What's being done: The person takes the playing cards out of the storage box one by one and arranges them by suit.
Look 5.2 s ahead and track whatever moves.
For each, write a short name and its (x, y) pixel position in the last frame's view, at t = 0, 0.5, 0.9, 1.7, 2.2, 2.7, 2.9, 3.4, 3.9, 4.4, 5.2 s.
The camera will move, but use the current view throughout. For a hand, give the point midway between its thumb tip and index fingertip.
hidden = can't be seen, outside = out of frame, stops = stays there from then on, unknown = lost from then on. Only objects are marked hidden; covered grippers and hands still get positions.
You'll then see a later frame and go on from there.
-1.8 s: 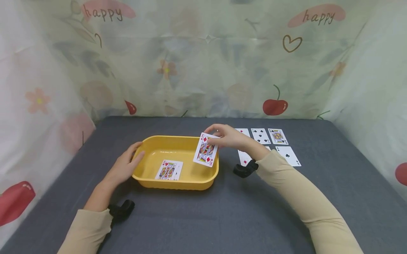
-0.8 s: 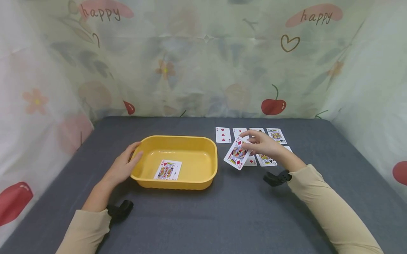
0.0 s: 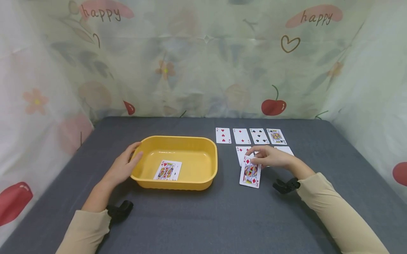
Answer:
queen of diamonds card: (251, 171) (254, 179) (253, 180) (250, 185) stops
king of hearts card: (165, 171) (165, 171) (165, 171) (165, 171) (165, 171) (165, 171) (165, 171) (165, 171) (165, 171) (163, 169) (164, 161)
right hand: (246, 159) (248, 167) (247, 166) (228, 150) (195, 143) (174, 148) (171, 151) (171, 160) (172, 164) (172, 165) (168, 152)

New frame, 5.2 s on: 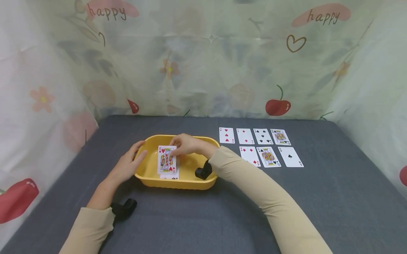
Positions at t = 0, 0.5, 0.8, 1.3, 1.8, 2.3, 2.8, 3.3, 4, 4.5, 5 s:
king of hearts card: (167, 160) (174, 152) (182, 152) (196, 148) (205, 147) (218, 143) (233, 143) (236, 149) (230, 155) stops
right hand: (172, 151) (178, 140) (183, 139) (197, 136) (208, 135) (223, 131) (237, 130) (240, 139) (235, 145) (236, 147) (230, 139)

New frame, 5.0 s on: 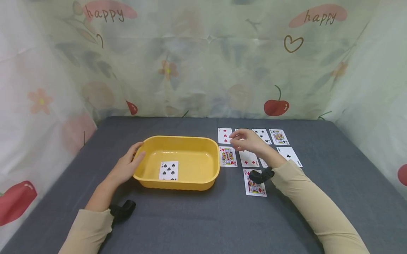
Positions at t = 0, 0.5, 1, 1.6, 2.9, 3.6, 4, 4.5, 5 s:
seven of spades card: (169, 171) (169, 171) (169, 171) (169, 171) (168, 170) (172, 161) (180, 157) (192, 154) (203, 153)
right hand: (229, 140) (203, 137) (181, 142) (171, 152) (173, 165) (175, 149) (183, 144) (194, 141) (205, 140)

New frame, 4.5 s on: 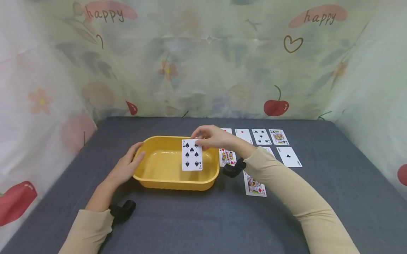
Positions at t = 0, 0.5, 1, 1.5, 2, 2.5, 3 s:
seven of spades card: (192, 155) (203, 153) (217, 150) (241, 153) (269, 163) (279, 176) (280, 181)
right hand: (194, 141) (205, 140) (220, 137) (244, 141) (269, 150) (276, 162) (276, 168)

